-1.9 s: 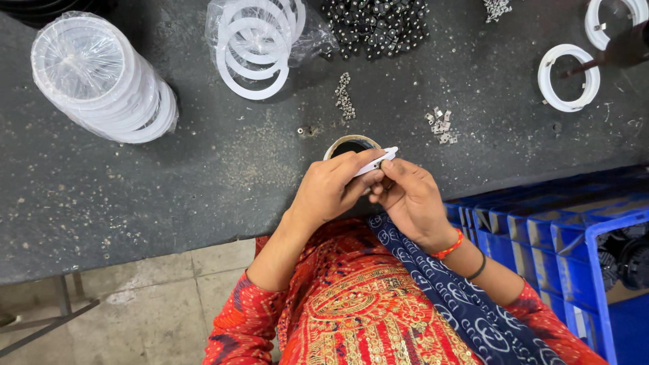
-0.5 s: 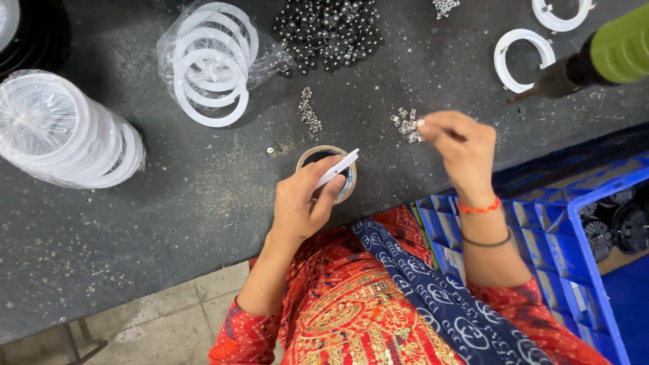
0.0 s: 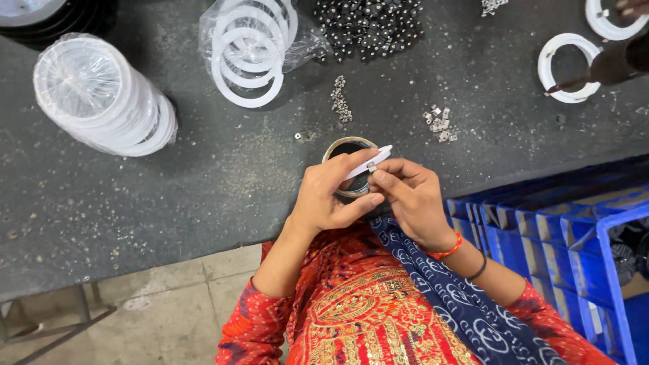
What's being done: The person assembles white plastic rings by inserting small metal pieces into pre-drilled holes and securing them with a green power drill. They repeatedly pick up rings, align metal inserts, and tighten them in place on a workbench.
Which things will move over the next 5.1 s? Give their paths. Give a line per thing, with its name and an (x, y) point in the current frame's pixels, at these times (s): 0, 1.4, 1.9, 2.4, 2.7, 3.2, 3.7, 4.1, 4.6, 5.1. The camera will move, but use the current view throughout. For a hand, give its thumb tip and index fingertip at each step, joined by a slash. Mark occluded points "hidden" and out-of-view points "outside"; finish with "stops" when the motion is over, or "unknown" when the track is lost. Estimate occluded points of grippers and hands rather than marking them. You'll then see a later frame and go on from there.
small square metal clip: (372, 166) (374, 175) stops
left hand: (379, 198)/(372, 149) (374, 190)/(376, 155) stops
right hand: (382, 174)/(375, 171) (386, 177)/(380, 182) (389, 173)/(389, 165) (378, 187)/(373, 175) (380, 188)/(372, 176) (380, 181)/(378, 172) (381, 182)/(377, 172) (389, 174)/(386, 167) (384, 184)/(379, 174) (421, 147)/(417, 138)

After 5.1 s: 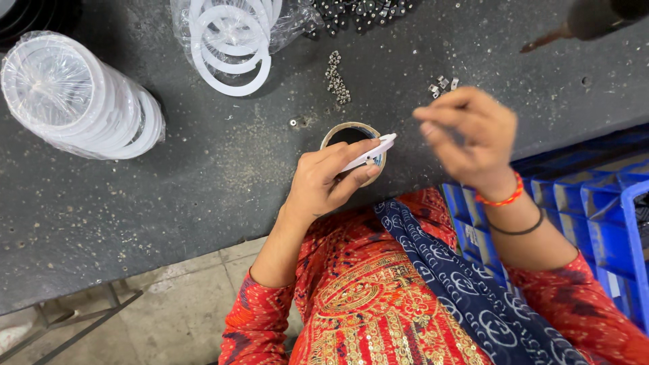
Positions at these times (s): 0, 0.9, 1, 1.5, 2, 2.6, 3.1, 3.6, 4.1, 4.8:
white plastic ring: (366, 155) (366, 155) (367, 154) (365, 155) (350, 163) (351, 165) (355, 161) (353, 153) (233, 164) (260, 164)
left hand: (375, 171)/(375, 139) (375, 170)/(374, 140) (375, 169)/(375, 140) (372, 168)/(373, 140) (371, 175)/(370, 145) (370, 176)/(368, 147) (368, 177)/(368, 145) (364, 165)/(361, 138) (196, 199)/(201, 156) (236, 184)/(238, 151)
right hand: (425, 123)/(420, 113) (445, 85)/(446, 81) (443, 83)/(444, 80) (429, 91)/(433, 84) (382, 160)/(368, 155) (388, 162)/(372, 160) (418, 185)/(414, 187) (460, 144)/(469, 138) (356, 163)/(343, 156) (341, 159)/(339, 152)

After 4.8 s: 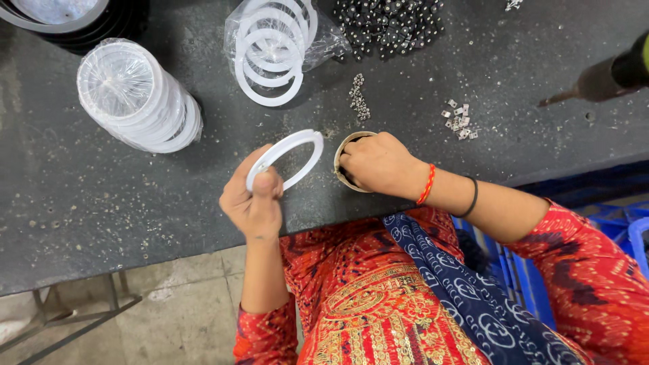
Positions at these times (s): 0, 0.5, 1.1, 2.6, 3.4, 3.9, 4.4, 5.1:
white plastic ring: (285, 162) (424, 93) (417, 81) (363, 156) (369, 162) (367, 161) (367, 160) (365, 165)
small square metal clip: hidden hidden (438, 116) (416, 128) stops
left hand: (264, 176)/(266, 150) (440, 111)/(443, 76) (443, 110)/(436, 60) (370, 168)/(364, 151) (380, 188)/(381, 148) (373, 184)/(380, 149) (376, 177)/(380, 147) (375, 178)/(377, 151)
right hand: (355, 171)/(353, 165) (360, 182)/(362, 175) (467, 124)/(470, 117) (443, 122)/(447, 116) (393, 173)/(400, 169) (391, 174)/(399, 172) (390, 169)/(391, 159) (382, 176)/(378, 167)

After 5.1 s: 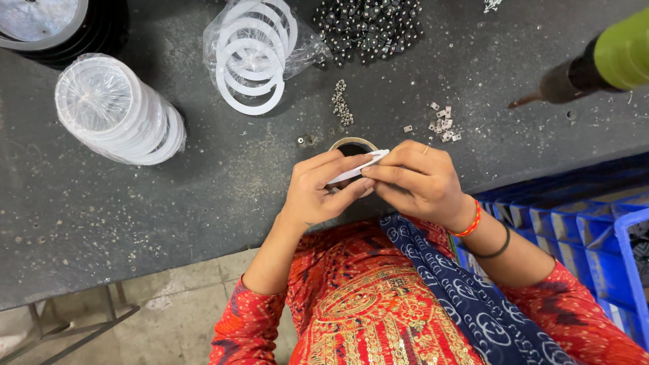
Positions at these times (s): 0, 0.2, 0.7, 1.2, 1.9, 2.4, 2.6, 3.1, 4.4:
left hand: (367, 181)/(368, 153) (367, 179)/(367, 155) (368, 178)/(368, 155) (369, 181)/(367, 157) (369, 179)/(367, 154) (369, 177)/(367, 153) (368, 175)/(364, 152) (371, 172)/(370, 152) (352, 188)/(330, 161)
right hand: (374, 178)/(369, 170) (375, 179)/(370, 169) (382, 176)/(371, 169) (374, 178)/(369, 170) (376, 174)/(374, 167) (390, 161)/(387, 150) (389, 166)/(383, 159) (383, 162)/(376, 155) (372, 165)/(365, 156)

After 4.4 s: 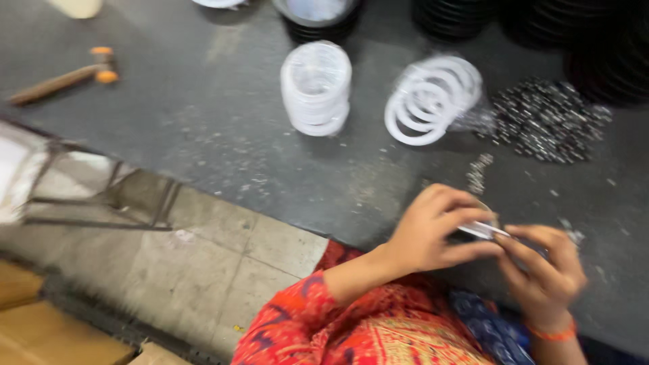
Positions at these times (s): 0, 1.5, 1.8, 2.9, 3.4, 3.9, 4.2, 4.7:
white plastic ring: (481, 230) (472, 228) (473, 228) (468, 227) (472, 223) (462, 229) (472, 231) (475, 231)
small square metal clip: hidden (468, 243) (467, 248) (477, 244) stops
left hand: (486, 247)/(483, 215) (462, 245)/(465, 245) (459, 253)/(459, 245) (465, 250)/(442, 227) (478, 243)/(471, 234) (472, 258)/(477, 235) (472, 259)/(478, 241) (472, 254)/(474, 248)
right hand: (493, 241)/(497, 229) (491, 250)/(504, 240) (491, 251)/(505, 240) (487, 253)/(497, 242) (491, 248)/(496, 237) (492, 255)/(495, 243) (495, 256)/(500, 245) (496, 257)/(503, 247)

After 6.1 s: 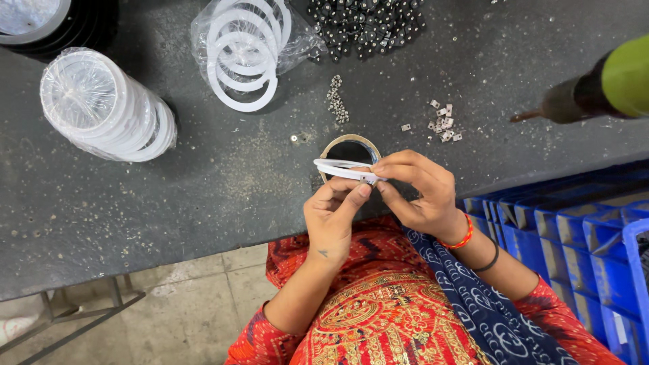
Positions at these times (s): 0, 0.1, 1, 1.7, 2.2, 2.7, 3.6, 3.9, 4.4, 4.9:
right hand: (381, 179)/(380, 169) (381, 180)/(382, 169) (383, 180)/(384, 171) (440, 101)/(439, 93) (430, 138)/(432, 134) (418, 151)/(419, 141) (424, 145)/(423, 140) (434, 130)/(434, 121) (446, 119)/(446, 111) (462, 120)/(462, 111)

